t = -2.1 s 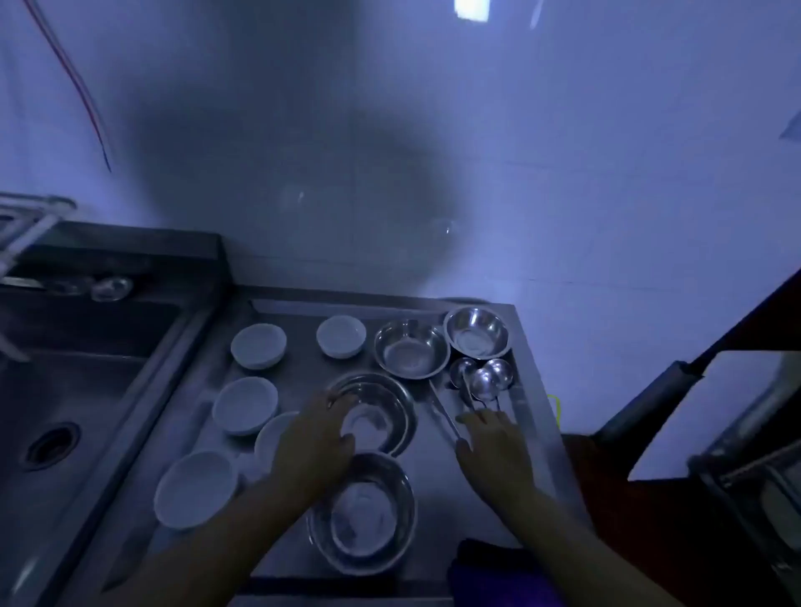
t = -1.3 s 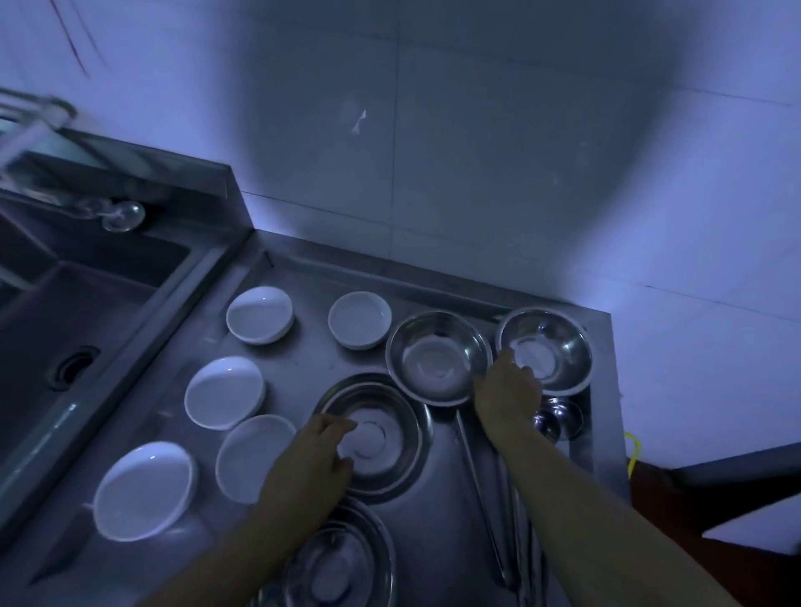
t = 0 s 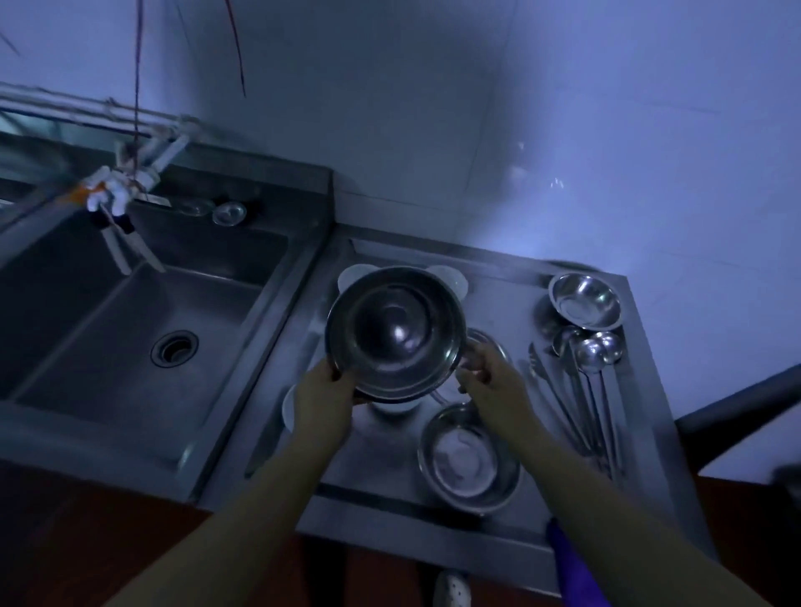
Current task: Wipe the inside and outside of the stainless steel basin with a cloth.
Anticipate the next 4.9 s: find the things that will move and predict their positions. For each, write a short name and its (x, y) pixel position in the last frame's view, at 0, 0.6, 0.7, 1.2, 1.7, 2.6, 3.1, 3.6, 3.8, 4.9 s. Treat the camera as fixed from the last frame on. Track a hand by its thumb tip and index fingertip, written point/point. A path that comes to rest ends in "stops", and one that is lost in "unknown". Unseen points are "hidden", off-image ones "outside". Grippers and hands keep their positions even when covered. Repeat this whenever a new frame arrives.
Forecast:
wide stainless steel basin: (396, 333) (375, 409) (381, 414) (401, 430) (443, 367) (383, 268) (385, 252) (415, 227) (424, 242) (473, 186)
purple cloth with black edge: (576, 569) (576, 569) (576, 569) (660, 606) (589, 421) (438, 298) (412, 312) (442, 304) (473, 298) (517, 259)
left hand: (357, 365)/(364, 373) (318, 424)/(330, 422) (324, 434)/(335, 437) (365, 493)/(367, 496) (408, 448)/(400, 406) (304, 283)/(336, 249) (322, 277)/(345, 246) (360, 269)/(372, 254) (350, 266)/(368, 258) (417, 237)/(414, 197)
right hand: (456, 371)/(457, 356) outside/(584, 542) outside/(580, 536) (628, 598)/(605, 551) (558, 445)/(578, 403) (417, 348)/(399, 311) (374, 357)/(354, 303) (390, 293)/(371, 266) (420, 313)/(385, 285) (466, 267)/(445, 247)

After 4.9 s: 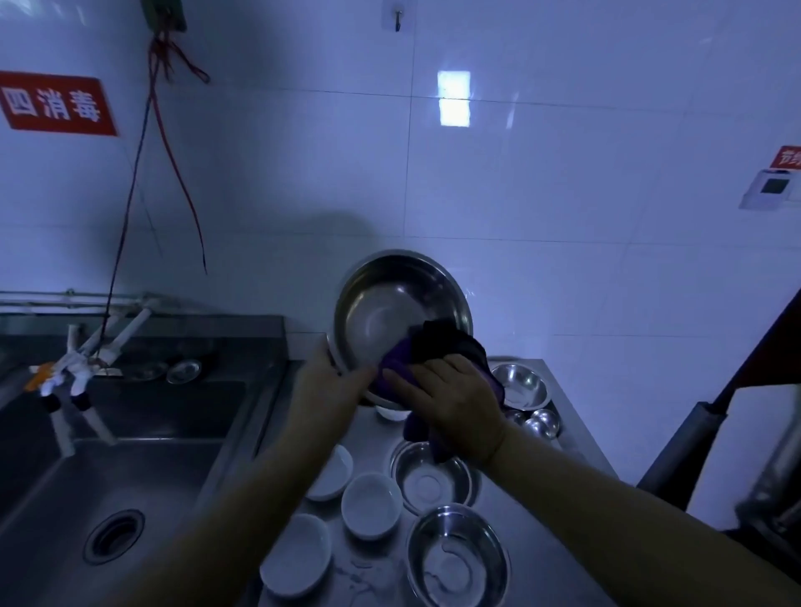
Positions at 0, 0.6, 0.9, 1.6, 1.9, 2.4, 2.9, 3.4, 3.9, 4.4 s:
wide stainless steel basin: (400, 328) (392, 347) (390, 345) (391, 377) (377, 375) (390, 425) (384, 367) (403, 370) (424, 380) (420, 397)
purple cloth with black edge: (438, 369) (439, 370) (423, 396) (434, 369) (418, 395) (421, 378) (419, 396) (449, 441) (453, 382) (440, 364)
left hand: (371, 367)/(364, 342) (346, 345)/(348, 330) (354, 377)/(357, 351) (344, 379)/(372, 352) (321, 378)/(342, 362) (338, 398)/(356, 392) (331, 373)/(341, 361) (378, 409)/(387, 383) (380, 365)/(396, 375) (359, 349)/(391, 358)
right hand: (407, 381)/(391, 369) (417, 398)/(394, 385) (389, 411)/(369, 387) (378, 386)/(351, 348) (418, 453)/(360, 404) (402, 402)/(367, 387) (388, 460)/(389, 409) (421, 416)/(418, 392) (445, 369)/(458, 326) (412, 369)/(410, 337)

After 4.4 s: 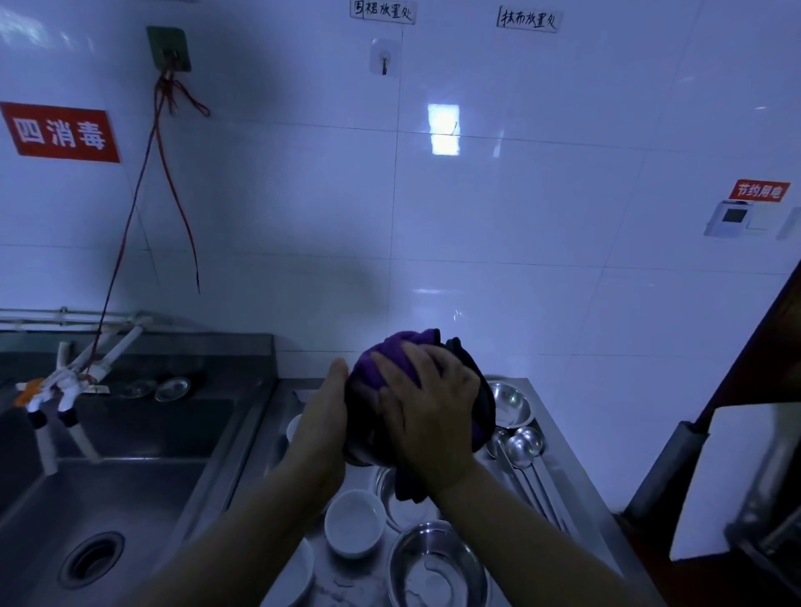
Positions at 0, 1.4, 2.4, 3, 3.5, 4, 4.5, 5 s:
wide stainless steel basin: (394, 407) (367, 368) (369, 362) (372, 354) (377, 403) (374, 409) (362, 410) (376, 398)
purple cloth with black edge: (413, 375) (418, 392) (413, 384) (416, 385) (443, 405) (423, 391) (426, 448) (436, 416)
left hand: (338, 361)/(369, 370) (304, 349)/(341, 355) (328, 348)/(361, 351) (321, 358)/(352, 351) (319, 370)/(347, 378) (358, 366)/(348, 396) (342, 353)/(333, 383) (380, 386)/(369, 397)
right hand: (386, 379)/(386, 350) (402, 404)/(387, 377) (385, 414)/(363, 390) (383, 404)/(371, 382) (449, 365)/(429, 344) (428, 336)/(409, 311) (393, 384)/(401, 394) (385, 396)/(410, 393)

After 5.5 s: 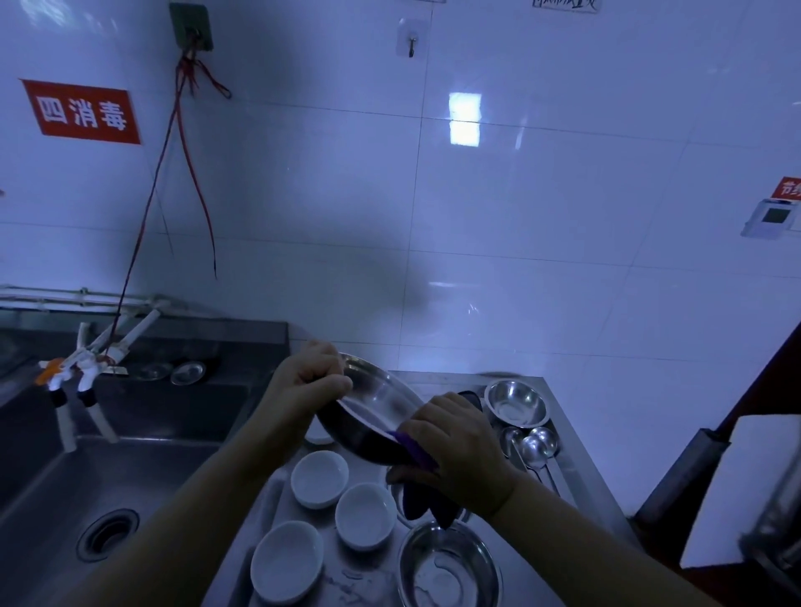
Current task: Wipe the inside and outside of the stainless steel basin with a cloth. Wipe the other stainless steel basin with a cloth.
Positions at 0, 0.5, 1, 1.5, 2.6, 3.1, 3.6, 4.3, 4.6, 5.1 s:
wide stainless steel basin: (374, 411) (389, 390) (342, 424) (231, 436) (232, 437) (241, 440) stops
deep stainless steel basin: (449, 573) (449, 573) (449, 573) (449, 573) (449, 573) (449, 573) (447, 573) (509, 476) (528, 441) (499, 396)
purple cloth with black edge: (428, 461) (460, 428) (442, 437) (406, 488) (368, 496) (453, 517) (541, 556) (610, 509) (597, 477) (501, 470)
left hand: (353, 388)/(335, 399) (351, 419)/(349, 414) (277, 432)/(288, 432) (189, 461)/(191, 472) (204, 456)/(206, 461) (283, 500)/(279, 505) (428, 597)/(428, 602) (472, 477)/(468, 437) (495, 453)/(492, 412) (457, 419)/(473, 409)
right hand: (378, 468)/(401, 425) (384, 432)/(398, 436) (427, 419)/(411, 411) (409, 462)/(394, 439) (372, 466)/(372, 444) (457, 481)/(456, 457) (539, 522)/(539, 494) (602, 472)/(613, 450) (590, 449)/(593, 426) (468, 495)/(461, 428)

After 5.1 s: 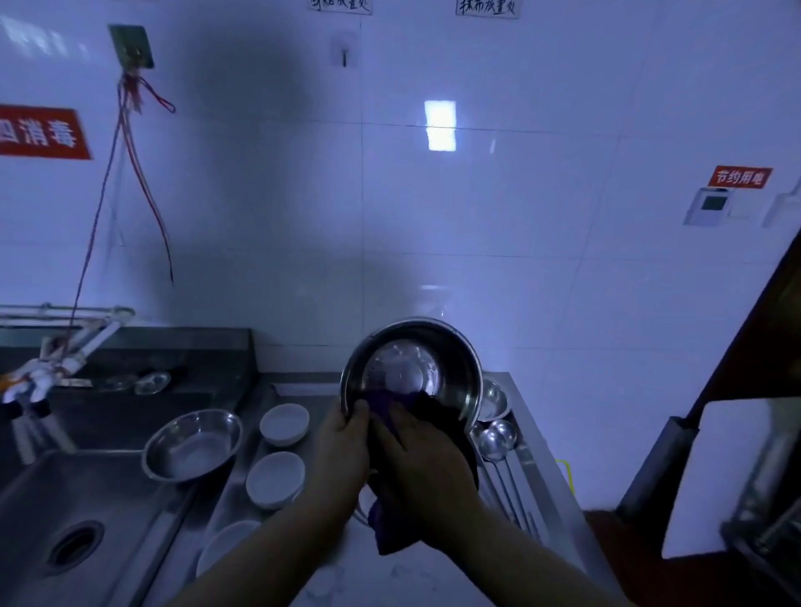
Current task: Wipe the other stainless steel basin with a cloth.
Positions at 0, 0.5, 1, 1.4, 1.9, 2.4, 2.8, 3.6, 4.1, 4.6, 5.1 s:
deep stainless steel basin: (412, 382) (393, 367) (378, 358) (362, 346) (358, 351) (345, 363) (365, 343) (365, 347) (354, 337) (357, 357) (359, 384)
purple cloth with black edge: (407, 451) (407, 398) (398, 385) (373, 382) (373, 379) (385, 382) (369, 391) (380, 379) (378, 377) (401, 372) (365, 427)
left hand: (361, 403)/(378, 393) (353, 379)/(364, 365) (324, 355)/(335, 351) (307, 373)/(321, 351) (307, 334)/(329, 302) (303, 337)/(329, 319) (316, 380)/(322, 346) (314, 361)/(330, 343) (316, 357)/(320, 341) (311, 361)/(331, 319) (304, 383)/(333, 340)
right hand: (374, 477)/(369, 413) (378, 433)/(378, 399) (379, 398)/(368, 395) (349, 410)/(330, 383) (359, 400)/(336, 378) (352, 401)/(345, 397) (337, 438)/(321, 385) (358, 409)/(336, 387) (353, 422)/(330, 381) (384, 377)/(374, 364) (348, 441)/(332, 420)

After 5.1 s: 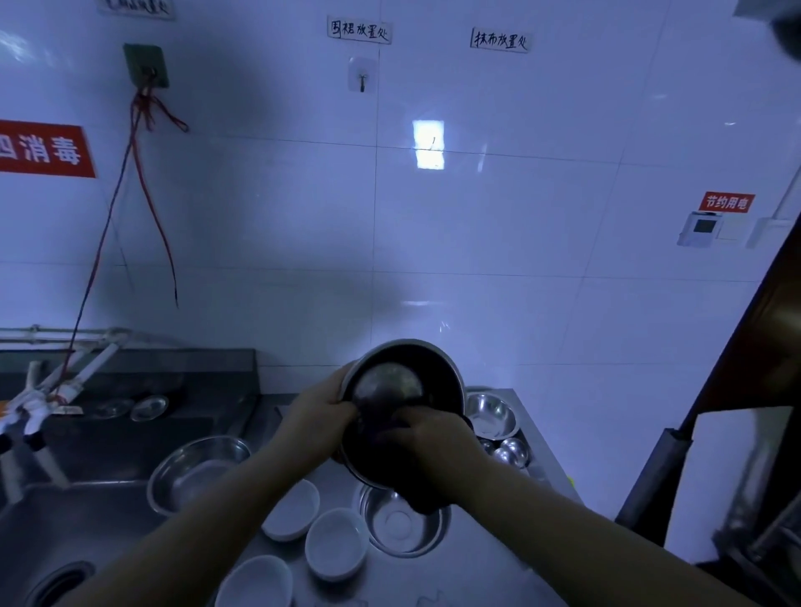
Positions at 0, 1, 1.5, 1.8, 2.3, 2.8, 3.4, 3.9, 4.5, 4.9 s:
deep stainless steel basin: (402, 412) (416, 436) (401, 397) (395, 425) (399, 380) (404, 390) (379, 400) (375, 377) (338, 353) (326, 368)
purple cloth with black edge: (411, 457) (415, 361) (420, 416) (426, 400) (421, 415) (447, 425) (425, 397) (383, 374) (371, 397) (338, 349)
left hand: (351, 413)/(379, 368) (366, 409)/(388, 401) (359, 391)/(365, 376) (382, 368)/(367, 377) (343, 344)/(342, 371) (369, 496)/(380, 471) (350, 379)/(359, 390) (328, 341)/(357, 357) (289, 323)/(313, 325) (289, 336)/(313, 345)
right hand: (394, 471)/(376, 450) (415, 356)/(401, 325) (447, 365)/(453, 349) (417, 366)/(411, 347) (449, 365)/(455, 343) (453, 369)/(454, 345) (415, 373)/(412, 343) (352, 406)/(341, 372) (388, 358)/(392, 316) (325, 354)/(334, 328)

